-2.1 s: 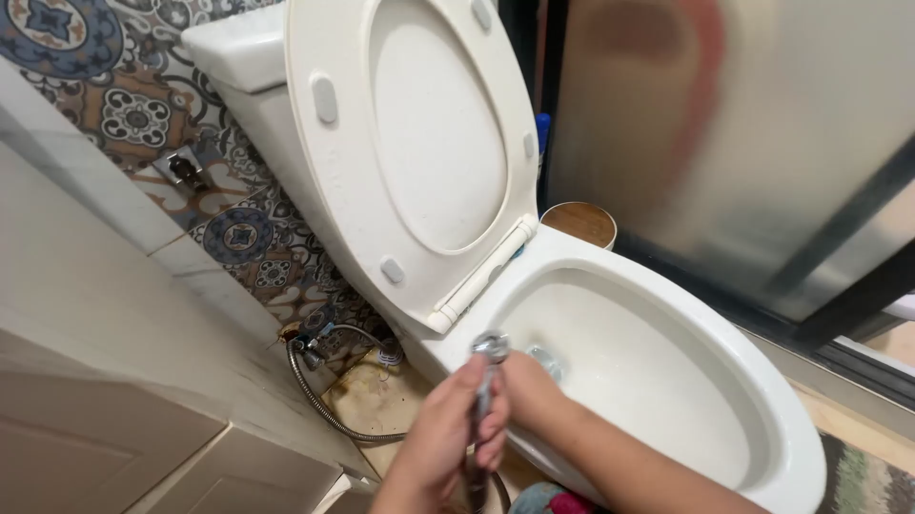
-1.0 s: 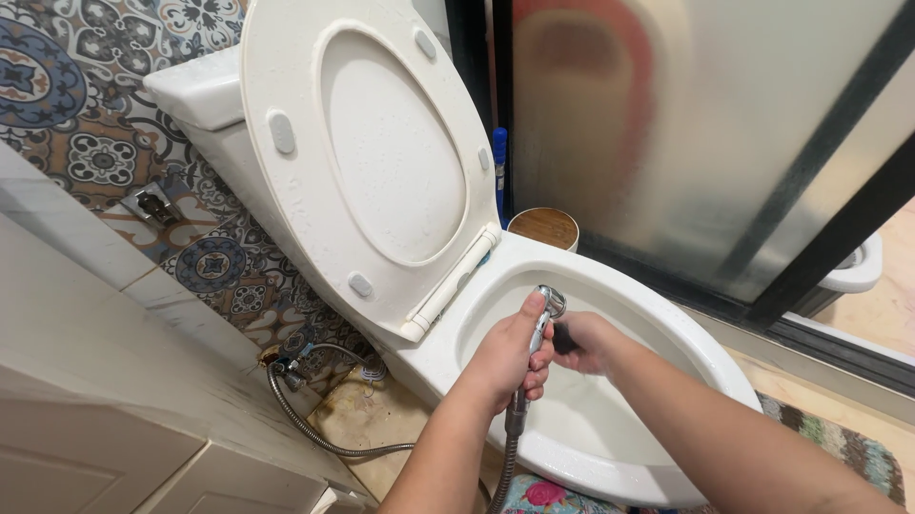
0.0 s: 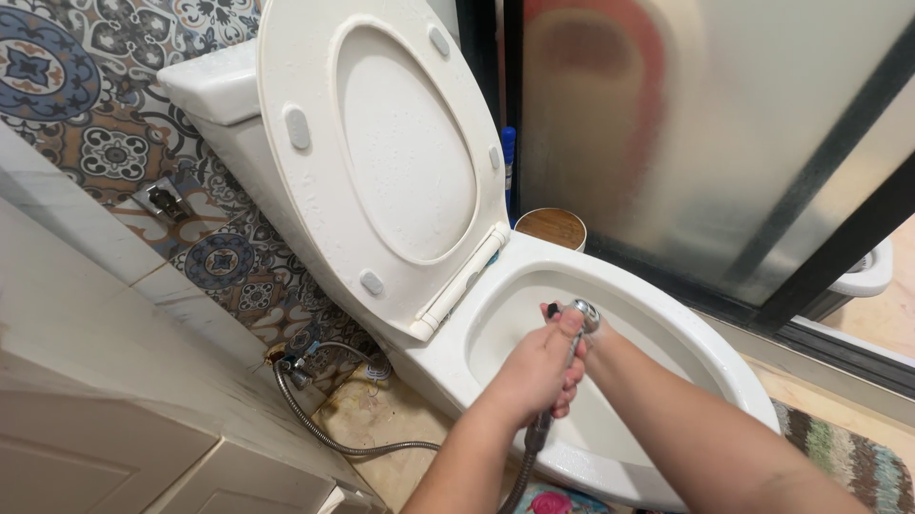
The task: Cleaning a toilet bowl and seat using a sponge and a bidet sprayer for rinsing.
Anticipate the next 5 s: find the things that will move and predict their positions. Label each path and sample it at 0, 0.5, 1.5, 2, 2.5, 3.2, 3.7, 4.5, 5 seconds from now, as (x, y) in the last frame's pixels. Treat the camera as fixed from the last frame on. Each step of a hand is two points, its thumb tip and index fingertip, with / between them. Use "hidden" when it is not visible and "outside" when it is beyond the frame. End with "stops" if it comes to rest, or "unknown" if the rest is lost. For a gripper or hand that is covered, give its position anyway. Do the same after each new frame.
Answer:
chrome bidet sprayer: (576, 333) (540, 326) (489, 274) outside outside outside outside outside outside
black scouring pad: (552, 310) (555, 331) (486, 281) (431, 126) outside hidden hidden (393, 28) outside
blue sponge: hidden hidden outside outside outside (346, 41) (340, 48) (354, 27) outside
left hand: (573, 306)/(582, 354) (530, 305)/(546, 346) (494, 274)/(524, 283) outside/(325, 37) outside outside outside outside outside
right hand: (557, 305)/(552, 314) (538, 328)/(555, 329) (490, 274)/(478, 285) (427, 80)/(423, 113) outside (311, 30)/(368, 42) (321, 51)/(357, 53) (343, 38)/(362, 30) outside

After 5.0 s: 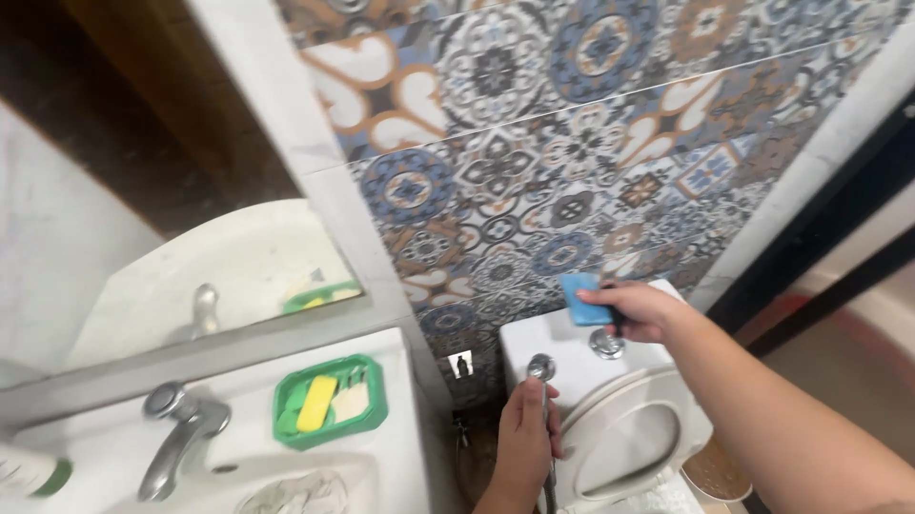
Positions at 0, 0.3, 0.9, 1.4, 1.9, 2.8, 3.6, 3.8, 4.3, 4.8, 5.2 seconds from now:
chrome bidet sprayer: (542, 380) (500, 418) (472, 421) (526, 384) (538, 354) (540, 367) (528, 370) (535, 368) (552, 376) stops
black scouring pad: (615, 311) (445, 342) (449, 339) (627, 330) (627, 342) (629, 322) (598, 335) (600, 356) (638, 341) (600, 353) (598, 340)
blue sponge: (585, 298) (421, 367) (346, 378) stops
left hand: (531, 379)/(558, 400) (495, 429)/(519, 443) (460, 426)/(485, 442) (516, 385)/(538, 404) (528, 348)/(546, 376) (531, 363)/(548, 391) (519, 367)/(536, 394) (530, 370)/(542, 396) (545, 373)/(558, 406) (549, 370)/(560, 402) (547, 368)/(560, 399)
right hand: (578, 298)/(582, 297) (407, 366)/(421, 367) (431, 337)/(441, 349) (629, 363)/(628, 357) (643, 358)/(627, 343) (636, 335)/(628, 328) (608, 337)/(603, 339) (616, 361)/(612, 363) (665, 345)/(651, 351) (612, 366)/(606, 363) (608, 349)/(605, 350)

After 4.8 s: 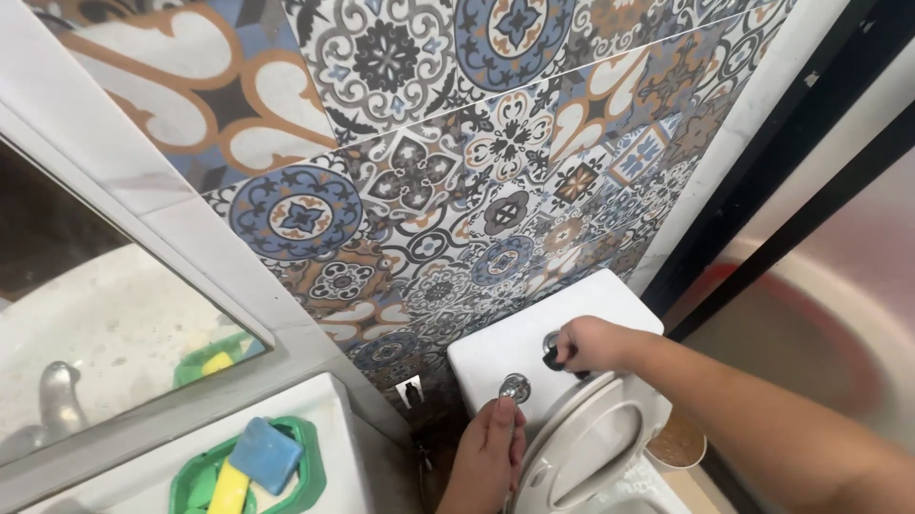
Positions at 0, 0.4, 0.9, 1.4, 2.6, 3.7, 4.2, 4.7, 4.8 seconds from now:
chrome bidet sprayer: (513, 398) (512, 396) (479, 409) (415, 418) (543, 367) (433, 491) (512, 463) (583, 386) (607, 364)
black scouring pad: (555, 356) (551, 343) (536, 338) (545, 335) hidden (534, 341) stops
white toilet seat: (595, 443) (595, 443) (595, 443) (595, 443) (595, 443) (595, 443) (609, 496) outside outside
white toilet lid: (598, 445) (598, 445) (598, 445) (598, 445) (598, 445) (598, 445) (601, 492) outside outside
left hand: (506, 396)/(522, 430) (504, 394)/(521, 425) (467, 407)/(493, 437) (402, 421)/(438, 443) (528, 367)/(558, 397) (432, 497)/(465, 504) (505, 477)/(529, 498) (582, 390)/(582, 417) (601, 358)/(597, 388)
right hand: (568, 368)/(563, 366) (562, 350)/(559, 352) (547, 345)/(548, 351) (555, 348)/(547, 334) (546, 288)/(544, 315) (563, 322)/(568, 304) (677, 429)/(683, 398) outside/(755, 493) outside/(740, 494)

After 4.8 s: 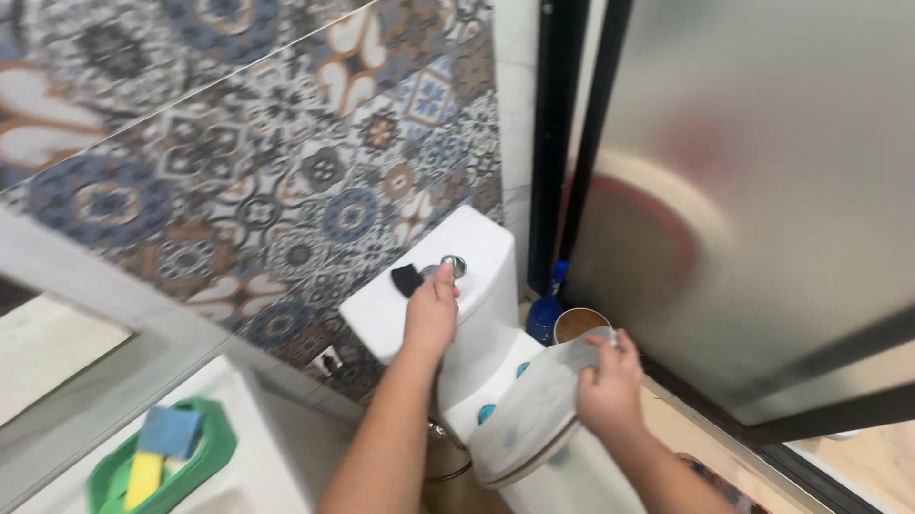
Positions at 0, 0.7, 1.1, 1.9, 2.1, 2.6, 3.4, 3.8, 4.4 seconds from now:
chrome bidet sprayer: (452, 271) (473, 214) (521, 237) (476, 348) (458, 377) (424, 442) (403, 338) (376, 322) (464, 305)
white toilet seat: (550, 425) (533, 380) (539, 384) (566, 422) (566, 420) (558, 416) (506, 364) (491, 350) (487, 351)
white toilet lid: (540, 407) (526, 374) (531, 379) (554, 412) (553, 411) (547, 405) (502, 360) (492, 349) (489, 350)
left hand: (441, 266)/(454, 295) (469, 198)/(475, 238) (525, 226)/(514, 266) (469, 340)/(484, 373) (449, 372)/(471, 400) (411, 444)/(445, 452) (395, 350)/(427, 361) (366, 330)/(400, 344) (460, 317)/(483, 330)
right hand: (594, 371)/(586, 342) (539, 357)/(518, 360) (544, 367)/(532, 378) (603, 408)/(592, 413) (603, 399)/(589, 411) (595, 380)/(582, 397) (506, 292)/(495, 304) (474, 270)/(475, 279) (491, 241)/(469, 246)

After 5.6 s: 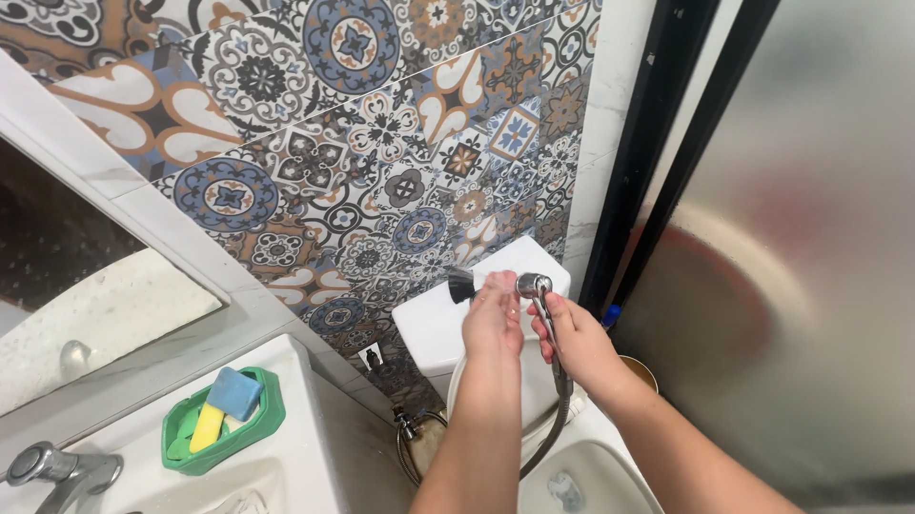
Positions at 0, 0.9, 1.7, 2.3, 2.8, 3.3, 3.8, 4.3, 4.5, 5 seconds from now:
chrome bidet sprayer: (540, 297) (469, 295) (466, 300) (446, 354) (507, 412) (499, 455) (474, 457) outside outside outside
white toilet seat: (526, 388) (526, 388) (526, 388) (528, 405) (595, 490) (607, 513) (604, 507) (598, 498) (596, 493) (593, 490)
white toilet lid: (529, 385) (529, 385) (529, 385) (524, 400) (593, 473) (608, 500) (605, 494) (597, 487) (595, 483) (591, 482)
left hand: (502, 280)/(495, 276) (457, 301)/(474, 306) (453, 301)/(479, 325) (431, 351)/(455, 378) (494, 419)/(516, 441) (487, 464)/(512, 471) (468, 464)/(484, 476) outside outside outside
right hand: (549, 291)/(530, 325) (465, 287)/(462, 304) (496, 283)/(482, 277) (519, 335)/(522, 349) (673, 465)/(708, 456) (694, 505)/(704, 470) (698, 498)/(714, 472) (688, 486)/(706, 460) (679, 473)/(701, 450) (676, 468)/(696, 447)

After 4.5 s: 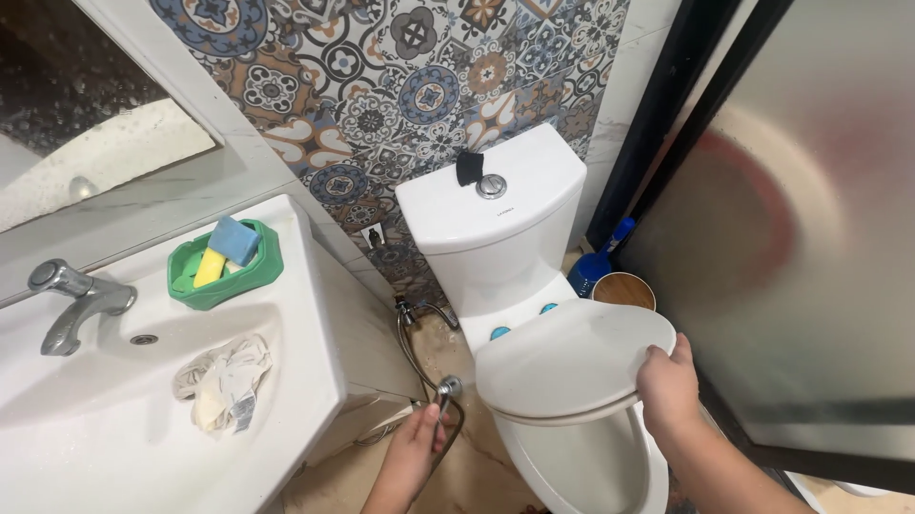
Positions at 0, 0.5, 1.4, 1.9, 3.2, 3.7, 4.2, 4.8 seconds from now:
chrome bidet sprayer: (446, 397) (531, 407) (627, 306) (516, 381) (522, 292) (442, 329) (476, 309) (564, 264)
white toilet seat: (573, 371) (570, 369) (577, 368) (572, 366) (568, 340) (519, 279) (543, 327) (578, 364)
white toilet lid: (573, 357) (570, 354) (575, 352) (571, 352) (564, 326) (518, 269) stops
left hand: (433, 407)/(451, 426) (512, 411)/(528, 435) (607, 298)/(622, 337) (504, 376)/(516, 395) (508, 290)/(526, 316) (431, 344)/(457, 352) (469, 334)/(492, 343) (553, 274)/(563, 296)
right hand: (658, 352)/(684, 339) (656, 348)/(680, 336) (680, 340)/(674, 331) (674, 337)/(671, 329) (630, 286)/(647, 289) (571, 189)/(587, 202) (619, 263)/(639, 262) (646, 329)/(670, 320)

